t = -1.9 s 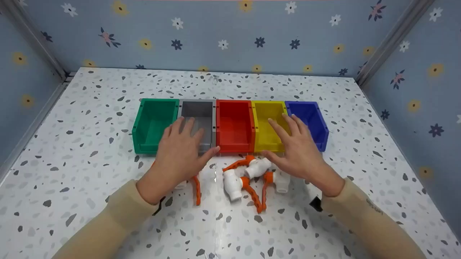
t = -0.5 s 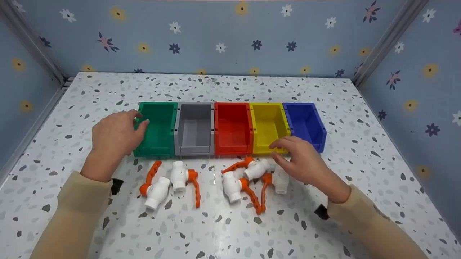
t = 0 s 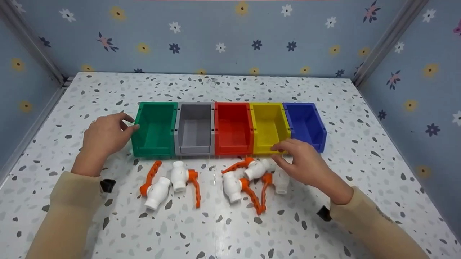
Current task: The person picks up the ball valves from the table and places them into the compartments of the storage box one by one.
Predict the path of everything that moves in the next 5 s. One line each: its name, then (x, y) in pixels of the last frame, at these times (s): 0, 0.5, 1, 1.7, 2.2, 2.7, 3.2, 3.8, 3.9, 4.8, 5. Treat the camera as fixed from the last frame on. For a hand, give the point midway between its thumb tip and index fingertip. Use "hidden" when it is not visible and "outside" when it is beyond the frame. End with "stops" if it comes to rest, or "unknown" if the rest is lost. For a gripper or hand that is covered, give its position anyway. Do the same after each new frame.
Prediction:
white ball valve with orange handle: (279, 182) (279, 182) (279, 182) (279, 182) (274, 179) (275, 179) (280, 174) (297, 156) (301, 153) (311, 119) (309, 114)
right hand: (266, 152) (266, 157) (267, 170) (265, 178) (267, 176) (267, 177) (272, 173) (286, 156) (290, 152) (300, 119) (299, 115)

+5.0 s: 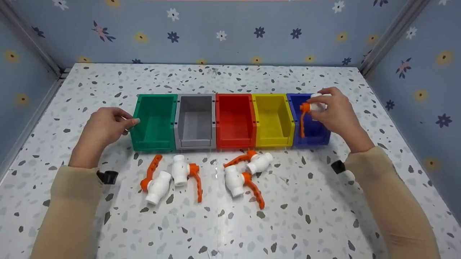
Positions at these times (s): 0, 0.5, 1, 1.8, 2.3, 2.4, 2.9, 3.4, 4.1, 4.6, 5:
white ball valve with orange handle: (314, 105) (307, 107) (302, 109) (301, 112) stops
right hand: (303, 106) (297, 107) (293, 108) (293, 109) (294, 106) (292, 107) (270, 129) (251, 160) (248, 165) stops

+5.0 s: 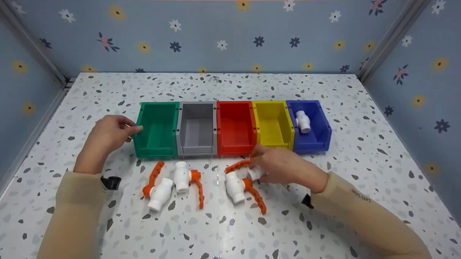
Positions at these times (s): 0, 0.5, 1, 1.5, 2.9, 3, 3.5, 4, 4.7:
white ball valve with orange handle: (256, 171) (257, 169) (263, 162) (271, 144) (268, 128) (268, 128) (267, 131) stops
right hand: (249, 171) (252, 170) (258, 163) (264, 144) (261, 126) (261, 125) (260, 126) (261, 130) (251, 121)

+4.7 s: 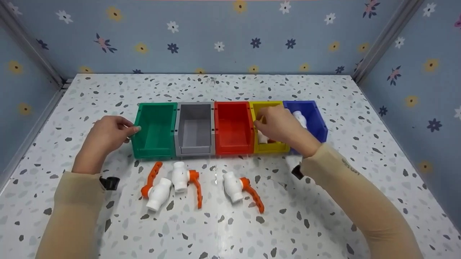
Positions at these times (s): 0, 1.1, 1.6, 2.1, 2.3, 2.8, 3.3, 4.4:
white ball valve with orange handle: (234, 186) (234, 186) (234, 186) (232, 188) (232, 188) (232, 184) (230, 169) (228, 126)
right hand: (249, 121) (231, 183) (227, 191) (226, 190) (227, 189) (225, 185) (222, 171) (220, 127)

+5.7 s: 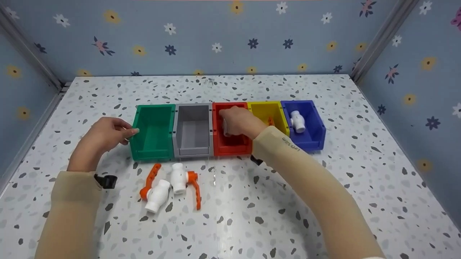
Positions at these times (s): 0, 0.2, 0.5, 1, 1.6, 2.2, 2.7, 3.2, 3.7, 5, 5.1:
left hand: (130, 127) (130, 127) (129, 127) (130, 127) (129, 127) (129, 127) (129, 127) (130, 127) (127, 127) (179, 170) (182, 173)
right hand: (219, 124) (219, 124) (219, 125) (218, 119) (239, 119) (281, 118) (317, 119) (315, 126) stops

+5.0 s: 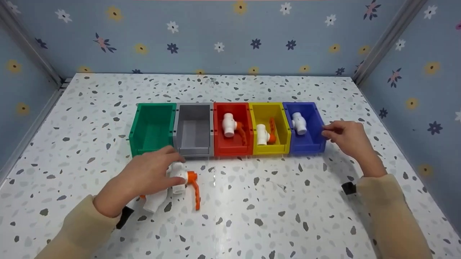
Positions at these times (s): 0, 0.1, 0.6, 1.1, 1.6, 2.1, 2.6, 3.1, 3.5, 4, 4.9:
white ball valve with orange handle: (180, 176) (180, 176) (184, 178) (185, 178) (182, 173) (185, 162) (191, 143) (200, 129) (200, 126) (204, 128) (205, 134)
left hand: (179, 169) (181, 173) (184, 180) (185, 180) (181, 174) (184, 163) (190, 144) (196, 129) (193, 123) (194, 116) (193, 120)

